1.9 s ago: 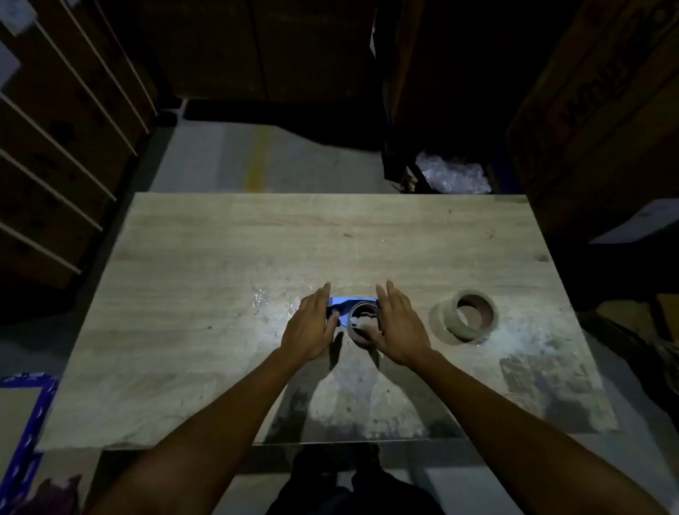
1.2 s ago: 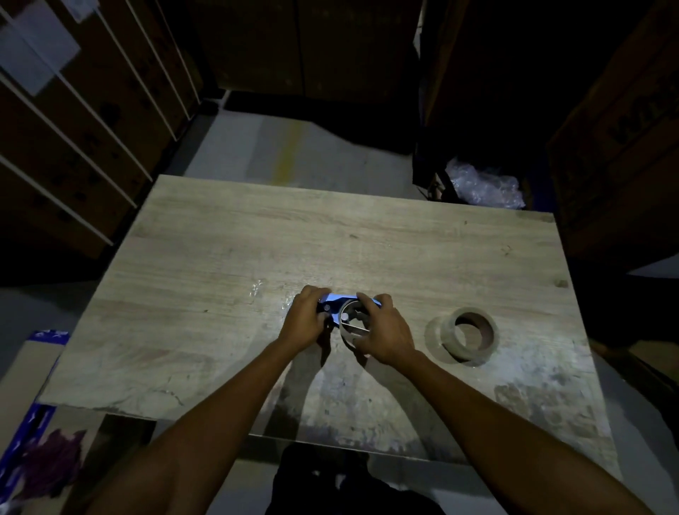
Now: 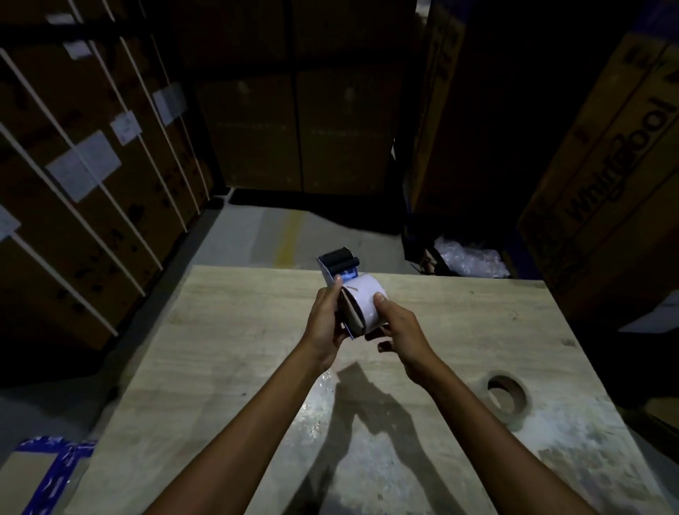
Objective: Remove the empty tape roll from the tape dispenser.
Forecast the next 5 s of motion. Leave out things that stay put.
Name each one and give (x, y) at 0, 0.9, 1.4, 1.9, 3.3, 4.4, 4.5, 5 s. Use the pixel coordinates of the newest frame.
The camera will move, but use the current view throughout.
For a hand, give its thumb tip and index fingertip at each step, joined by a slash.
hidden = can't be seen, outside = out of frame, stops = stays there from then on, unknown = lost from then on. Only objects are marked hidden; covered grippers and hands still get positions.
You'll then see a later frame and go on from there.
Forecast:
blue tape dispenser: (346, 285) (335, 286) (323, 291) (307, 285) (320, 293) (323, 311) (324, 310) (331, 313)
empty cardboard tape core: (364, 303) (343, 311) (333, 311) (324, 300) (336, 318) (333, 331) (333, 331) (340, 334)
left hand: (339, 280)/(352, 287) (312, 278)/(347, 283) (303, 285)/(334, 287) (305, 286)/(323, 280) (313, 292)/(318, 283) (318, 312)/(322, 309) (319, 311)/(324, 307) (325, 311)/(328, 305)
right hand: (376, 294)/(360, 310) (327, 326)/(360, 301) (315, 333)/(356, 294) (309, 320)/(355, 280) (318, 336)/(336, 336) (307, 350)/(345, 308) (308, 349)/(345, 308) (313, 348)/(352, 311)

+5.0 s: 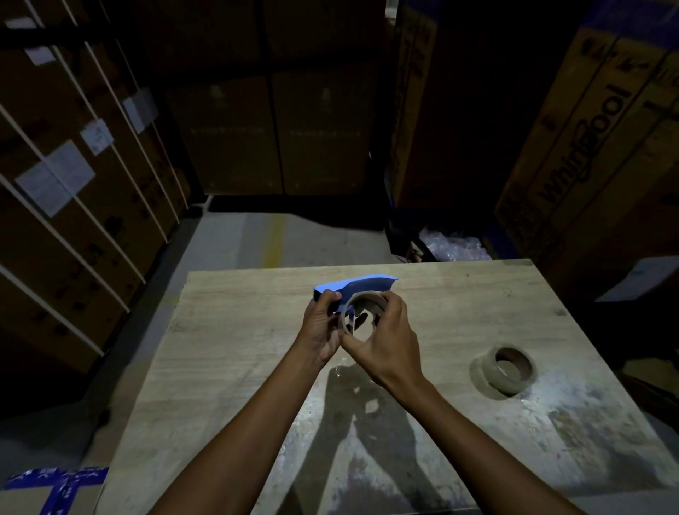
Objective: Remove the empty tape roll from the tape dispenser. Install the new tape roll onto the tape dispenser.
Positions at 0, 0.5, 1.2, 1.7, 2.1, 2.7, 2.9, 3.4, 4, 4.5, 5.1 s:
blue tape dispenser: (350, 298) (357, 301) (363, 314) (387, 328) (389, 330) (383, 336) (385, 334) (382, 335) (383, 343) (377, 341) (374, 338)
empty cardboard tape core: (365, 316) (371, 320) (404, 313) (454, 311) (467, 316) (471, 322) stops
full clear tape roll: (508, 370) (508, 370) (508, 370) (508, 370) (508, 370) (508, 370) (508, 370) (507, 364) (437, 365) (391, 355) (380, 350)
left hand: (343, 298)/(345, 292) (352, 298)/(352, 294) (353, 309)/(356, 303) (378, 321)/(376, 321) (379, 325)/(377, 329) (370, 332)/(369, 340) (371, 334)/(353, 336) (397, 375)/(400, 369) (376, 381)/(382, 379) (364, 372)/(368, 361) (357, 365)/(364, 357)
right hand: (341, 332)/(373, 294) (345, 332)/(378, 299) (379, 321)/(417, 291) (438, 315)/(471, 290) (456, 324)/(472, 299) (460, 331)/(477, 302) (480, 332)/(502, 309) (490, 380)/(509, 341) (420, 377)/(439, 341) (374, 363)/(397, 332) (360, 358)/(384, 331)

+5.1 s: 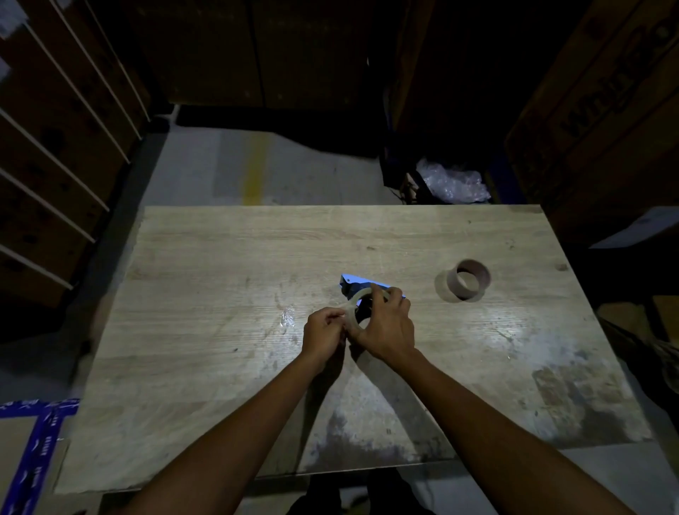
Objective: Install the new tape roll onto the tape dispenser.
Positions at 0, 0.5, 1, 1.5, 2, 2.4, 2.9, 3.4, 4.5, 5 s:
blue tape dispenser: (362, 294) (367, 296) (367, 296) (369, 296) (371, 295) (367, 294) (378, 291) (381, 291) (372, 315) (372, 317)
full clear tape roll: (367, 311) (362, 317) (366, 318) (367, 317) (373, 317) (377, 317) (382, 310) (383, 310) (384, 331) (379, 333)
left hand: (341, 325)/(349, 315) (341, 321)/(348, 315) (351, 324)/(346, 317) (339, 331)/(344, 325) (343, 329)/(347, 328) (354, 327)/(355, 324) (360, 325)/(363, 324) (359, 325)/(362, 325) (371, 314)/(368, 314) (367, 310)/(365, 313)
right hand: (345, 320)/(373, 289) (348, 342)/(369, 295) (376, 322)/(378, 304) (364, 345)/(369, 295) (375, 347)/(369, 300) (376, 347)/(368, 294) (387, 341)/(385, 308) (388, 335)/(385, 334) (372, 336)/(380, 316) (369, 321)/(370, 325)

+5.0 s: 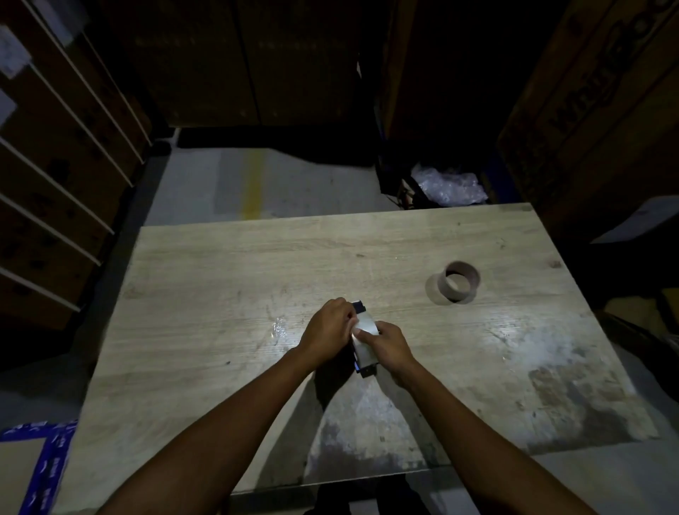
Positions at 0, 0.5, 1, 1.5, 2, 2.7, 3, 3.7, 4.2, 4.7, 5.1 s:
blue tape dispenser: (360, 324) (357, 324) (357, 319) (354, 321) (354, 322) (354, 316) (356, 312) (356, 313) (335, 302) (326, 291) (328, 284)
full clear tape roll: (365, 340) (365, 340) (366, 339) (367, 340) (364, 342) (360, 336) (358, 333) (360, 334) (340, 330) (332, 334) (330, 333)
left hand: (353, 317)/(352, 320) (357, 315)/(353, 321) (348, 315)/(351, 318) (331, 320)/(335, 330) (369, 327)/(354, 328) (339, 303)/(343, 318) (346, 307)/(354, 316) (351, 304)/(359, 314) (324, 267)/(358, 289) (301, 256)/(347, 274) (303, 248)/(350, 265)
right hand: (356, 328)/(358, 332) (356, 325)/(355, 333) (349, 319)/(368, 317) (357, 311)/(364, 315) (355, 306)/(361, 311) (355, 293)/(360, 298) (360, 290)/(362, 297) (363, 295)/(365, 298) (332, 285)/(338, 284) (321, 261)/(330, 268) (331, 239)/(336, 249)

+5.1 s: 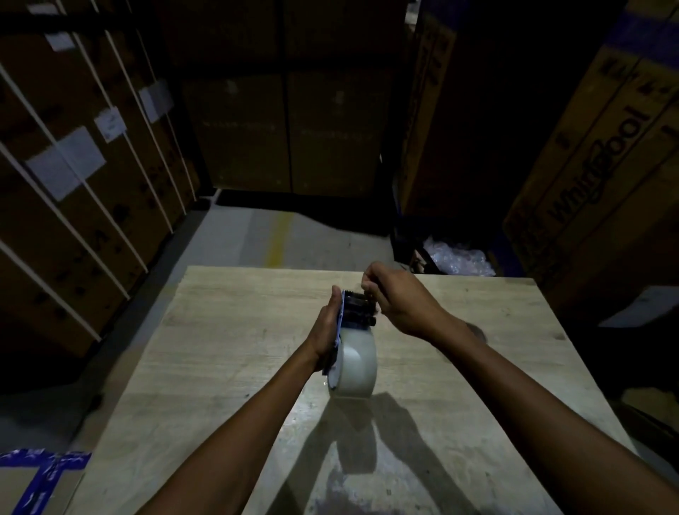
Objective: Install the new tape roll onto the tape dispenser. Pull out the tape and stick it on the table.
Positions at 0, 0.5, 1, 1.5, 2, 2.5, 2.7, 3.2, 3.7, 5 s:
blue tape dispenser: (354, 321) (367, 313) (373, 312) (380, 304) (385, 295) (387, 292) (392, 293) (402, 291) (399, 279) (346, 354)
full clear tape roll: (353, 362) (365, 358) (371, 356) (378, 349) (385, 342) (390, 343) (400, 344) (418, 339) (419, 320) (366, 359)
left hand: (339, 286)/(374, 306) (351, 273)/(386, 290) (360, 274)/(388, 293) (370, 266)/(393, 286) (378, 260)/(394, 282) (380, 257)/(384, 272) (376, 256)/(384, 259) (388, 260)/(398, 271) (385, 252)/(396, 265) (312, 365)/(319, 366)
right hand: (364, 280)/(366, 288) (372, 261)/(375, 271) (376, 262)/(379, 273) (384, 240)/(385, 251) (381, 246)/(381, 258) (390, 276)/(391, 273) (387, 282)/(387, 278) (388, 273)/(383, 276) (410, 318)/(383, 329) (352, 352)/(359, 329)

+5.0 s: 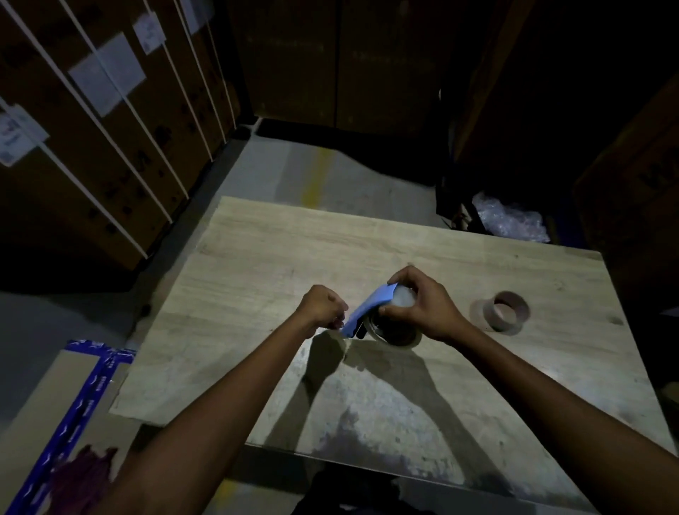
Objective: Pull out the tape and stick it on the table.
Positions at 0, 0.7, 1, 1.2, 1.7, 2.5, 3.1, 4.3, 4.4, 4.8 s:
blue tape dispenser: (373, 309) (393, 357) (495, 409) (551, 462) outside outside (585, 494) (559, 484) (560, 483) (586, 504)
full clear tape roll: (394, 317) (412, 375) (513, 437) (573, 491) outside hidden hidden (580, 505) (581, 503) outside
left hand: (336, 313)/(344, 315) (366, 343)/(375, 337) (452, 384)/(461, 389) (499, 424)/(511, 436) (539, 472)/(547, 480) (535, 499)/(552, 484) outside/(541, 491) (521, 513)/(525, 484) (515, 511)/(518, 483) (511, 507)/(540, 487)
right hand: (380, 308)/(390, 285) (399, 369)/(405, 329) (501, 424)/(509, 389) (543, 476)/(570, 439) outside (568, 509)/(608, 506) (579, 491)/(599, 498) (556, 450)/(573, 458) (557, 451)/(572, 458) (573, 493)/(601, 507)

